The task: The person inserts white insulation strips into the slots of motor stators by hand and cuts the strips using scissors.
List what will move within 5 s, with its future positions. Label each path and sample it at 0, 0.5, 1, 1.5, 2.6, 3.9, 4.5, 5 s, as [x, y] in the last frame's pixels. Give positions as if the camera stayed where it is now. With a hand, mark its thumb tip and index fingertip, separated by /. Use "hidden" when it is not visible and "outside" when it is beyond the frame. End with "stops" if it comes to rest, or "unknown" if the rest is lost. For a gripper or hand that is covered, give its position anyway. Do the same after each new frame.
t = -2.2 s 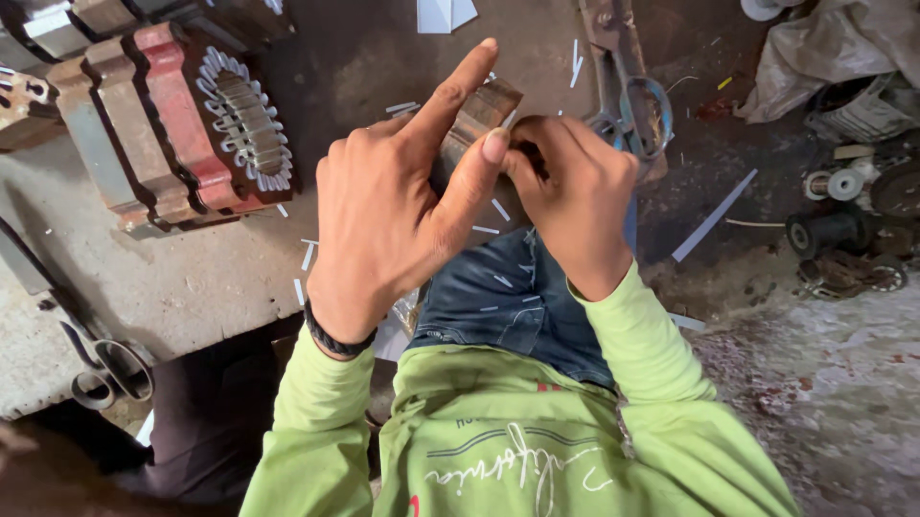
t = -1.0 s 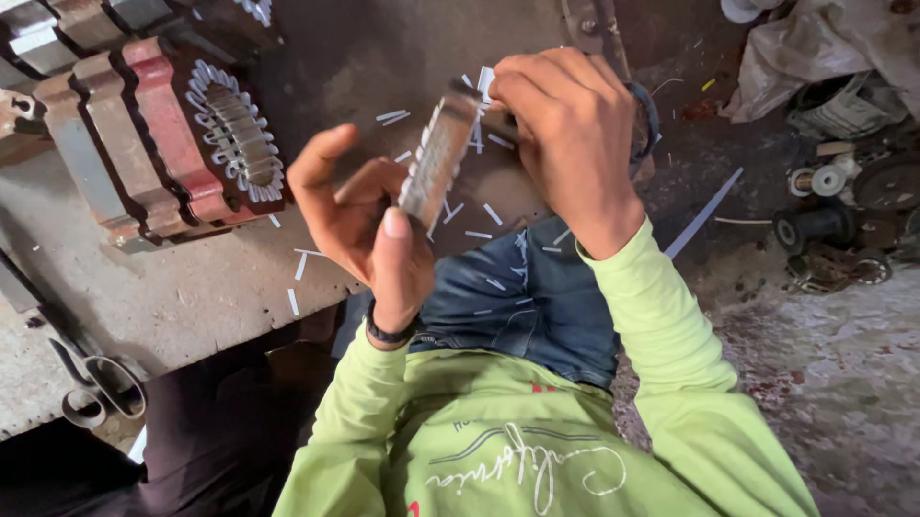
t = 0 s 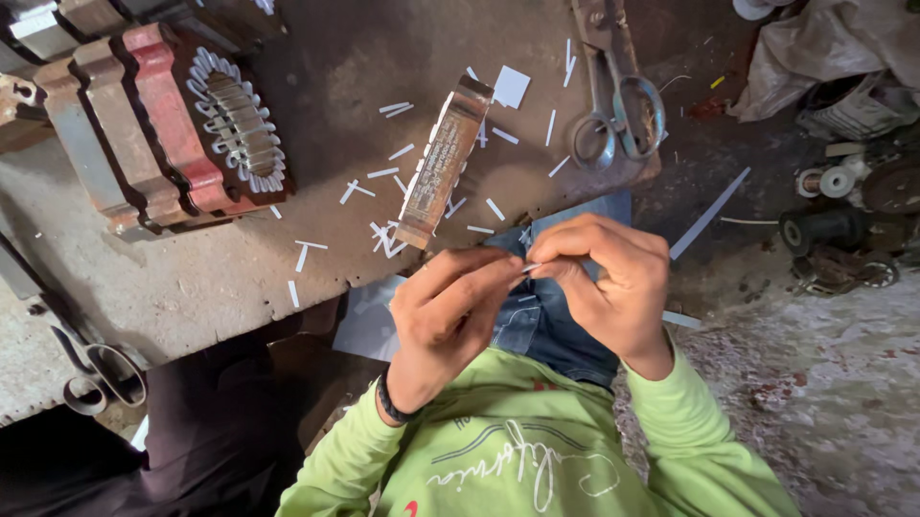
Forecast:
rusty stator with printed text: [444, 164] [444, 164] [446, 140] [481, 80] [491, 67] [446, 150] stops
white insulation paper piece: [526, 269] [494, 278] [486, 167] [485, 124] hidden hidden hidden hidden
white insulation paper piece: [510, 86] [510, 86] [510, 86] [510, 86] [510, 86] [523, 238] [513, 257] [476, 154]
left hand: [512, 275]/[512, 261] [491, 280]/[494, 284] [413, 202]/[418, 167] [453, 112]/[438, 151] [489, 85]/[451, 32] [519, 250]/[510, 227] [505, 263]/[510, 259] [385, 229]/[398, 172]
right hand: [529, 257]/[541, 251] [525, 263]/[505, 255] [502, 170]/[509, 160] [502, 127]/[500, 115] [521, 87]/[558, 54] [530, 236]/[538, 204] [538, 249]/[523, 237] [495, 160]/[497, 150]

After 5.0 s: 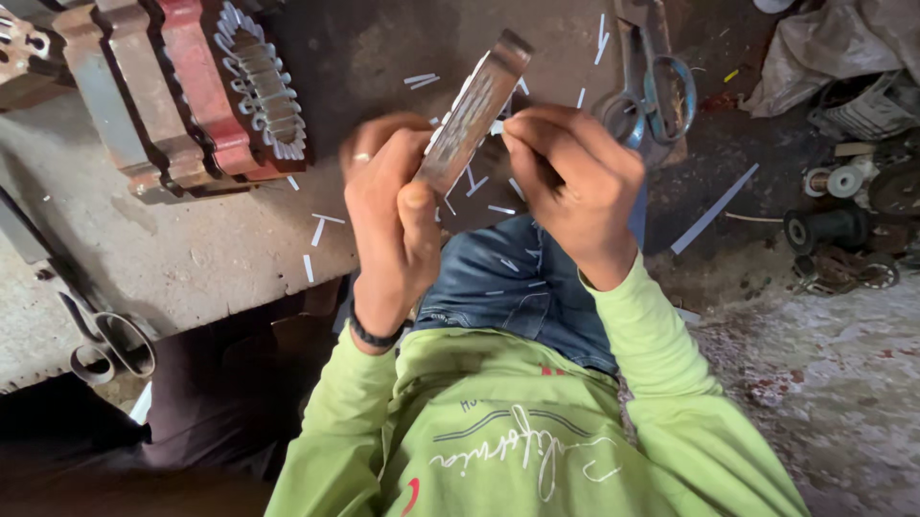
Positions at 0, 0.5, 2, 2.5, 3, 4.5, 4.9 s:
rusty stator with printed text: [470, 118] [499, 79] [486, 130] [477, 127] [477, 127] [477, 127] [484, 114]
white insulation paper piece: [497, 128] [507, 108] hidden hidden hidden hidden hidden
white insulation paper piece: hidden hidden hidden [567, 96] [545, 188] [503, 152] [494, 137]
left hand: [410, 195]/[418, 142] [462, 125]/[459, 132] [440, 206]/[458, 110] [368, 269]/[339, 150] [504, 261]/[501, 241] [412, 190]/[392, 140] [468, 151]/[434, 76]
right hand: [515, 136]/[518, 125] [517, 117]/[521, 100] [542, 52]/[556, 35] [549, 163]/[574, 102] [543, 207]/[556, 200] [523, 158]/[528, 145] [504, 145]/[508, 133]

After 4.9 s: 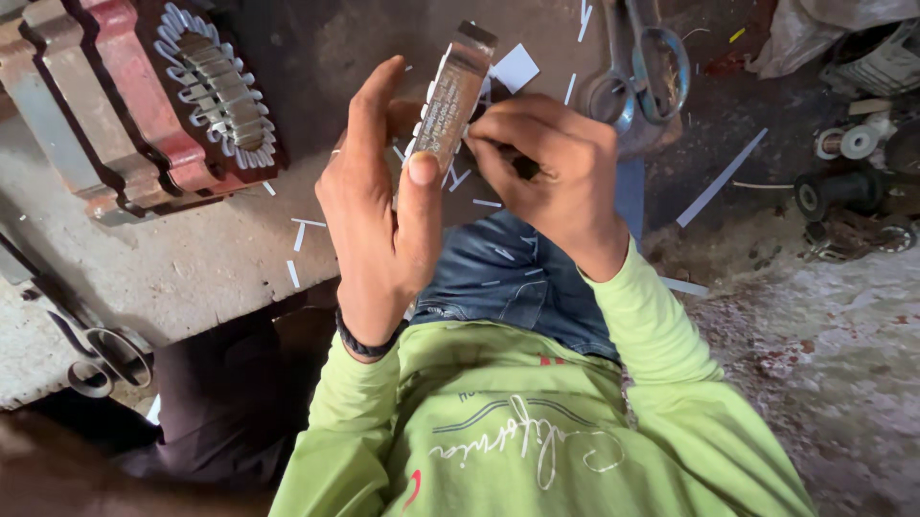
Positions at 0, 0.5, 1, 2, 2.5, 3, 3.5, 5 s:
rusty stator with printed text: [451, 108] [447, 108] [448, 110] [439, 114] [439, 114] [439, 114] [439, 114] [441, 136]
white insulation paper piece: [515, 68] [515, 68] [515, 68] [514, 180] [517, 214] [535, 238] [540, 224] [450, 153]
left hand: [425, 150]/[394, 72] [420, 148]/[385, 65] [419, 156]/[388, 60] [472, 273]/[461, 250] [517, 233]/[498, 195] [521, 241]/[522, 226] [485, 241]/[482, 216] [418, 102]/[443, 89]
right hand: [479, 138]/[480, 126] [480, 148]/[486, 121] [482, 113]/[496, 93] [532, 184]/[514, 151] [538, 197]/[540, 193] [558, 215]/[554, 214] [553, 209]/[551, 206] [460, 154]/[463, 141]

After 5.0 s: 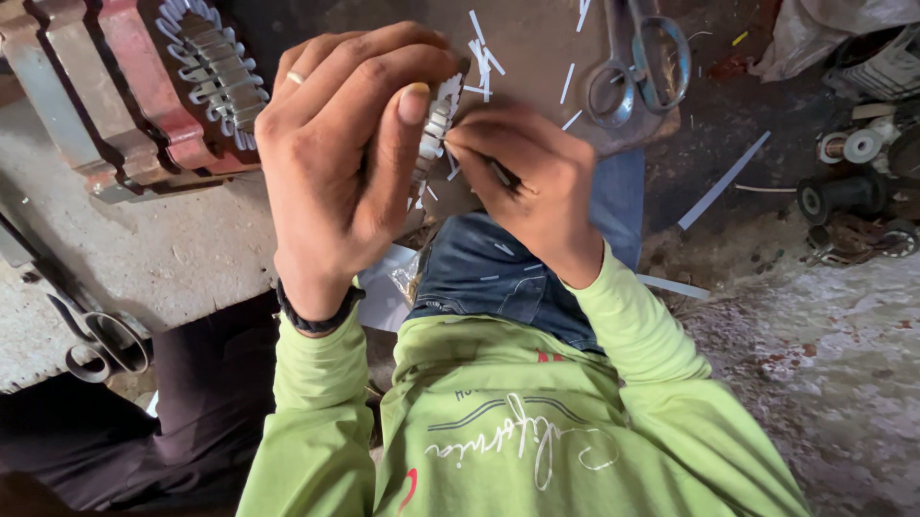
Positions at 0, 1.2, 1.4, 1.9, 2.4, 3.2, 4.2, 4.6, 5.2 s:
rusty stator with printed text: [436, 122] [424, 101] [427, 103] [429, 99] [425, 90] [395, 81] [399, 84] [390, 96] [417, 113]
left hand: [408, 82]/[433, 70] [425, 122]/[393, 16] [453, 113]/[392, 28] [480, 94]/[406, 4] [461, 25]/outside [458, 13]/outside outside [423, 2]/outside [256, 216]/[275, 179]
right hand: [455, 141]/[458, 127] [441, 135]/[457, 27] [451, 136]/[454, 52] [460, 132]/[468, 50] [446, 111]/[484, 36] [474, 279]/[453, 265] [547, 244]/[538, 242] [554, 234]/[551, 231] [365, 209]/[376, 140]

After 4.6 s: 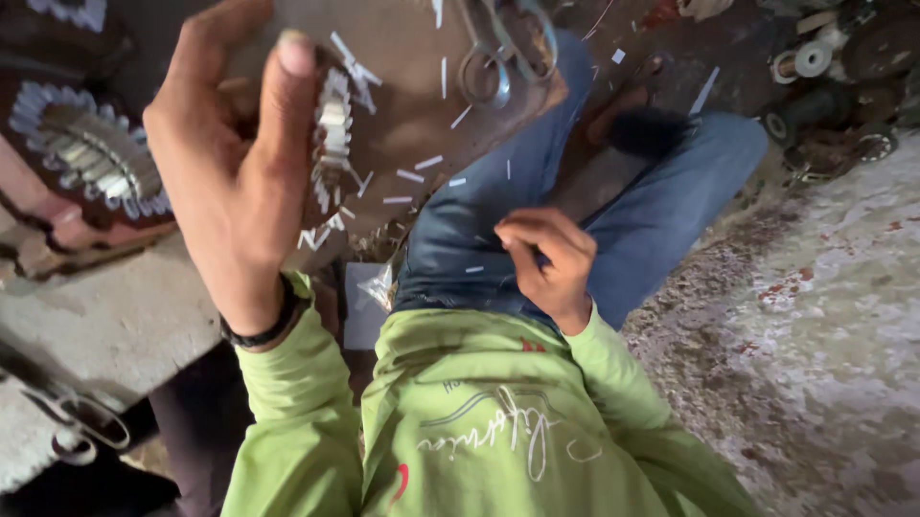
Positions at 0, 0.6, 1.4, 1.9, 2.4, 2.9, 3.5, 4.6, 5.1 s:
rusty stator with printed text: [309, 132] [367, 134] [186, 35] [232, 64] [192, 94] [191, 107] stops
left hand: [291, 48]/[266, 18] [198, 274]/[214, 233] [243, 232]/[237, 233] [224, 205]/[224, 214] [226, 197]/[224, 201] [231, 199]/[229, 198] [208, 215]/[225, 210] [259, 183]/[239, 174] [252, 178]/[227, 160]
right hand: [507, 228]/[501, 227] [297, 247]/[299, 178] [15, 138]/outside [173, 130]/[134, 94] [131, 156]/[118, 133] [191, 142]/[170, 85] [317, 270]/[266, 183] outside outside

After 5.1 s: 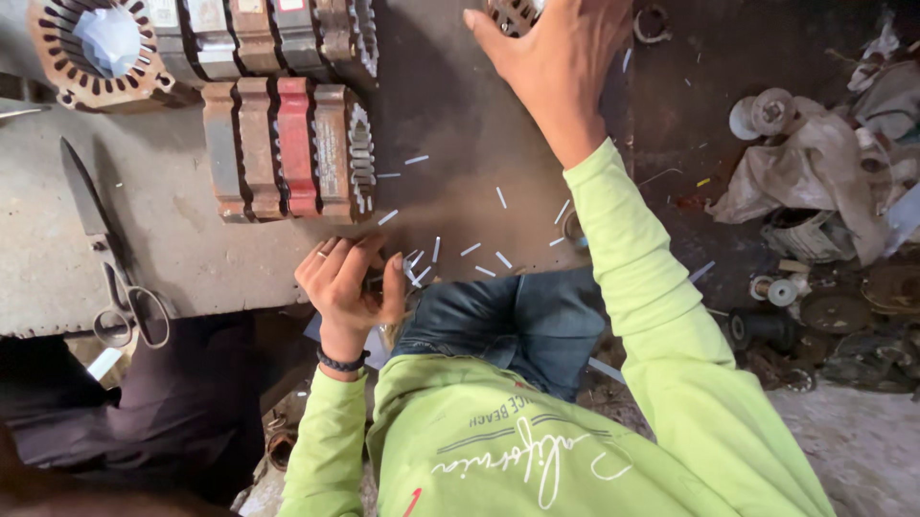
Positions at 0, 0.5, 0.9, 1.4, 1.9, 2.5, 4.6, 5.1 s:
rusty stator with empty slots: [520, 11] [507, 76] [496, 134] [510, 129] [507, 112] [507, 116] [617, 55] [616, 71]
left hand: [392, 249]/[383, 230] [395, 238]/[387, 223] [465, 223]/[445, 178] [444, 156]/[441, 107] [434, 166]/[431, 102] [388, 169]/[409, 104] [501, 40]/[512, 28] unknown

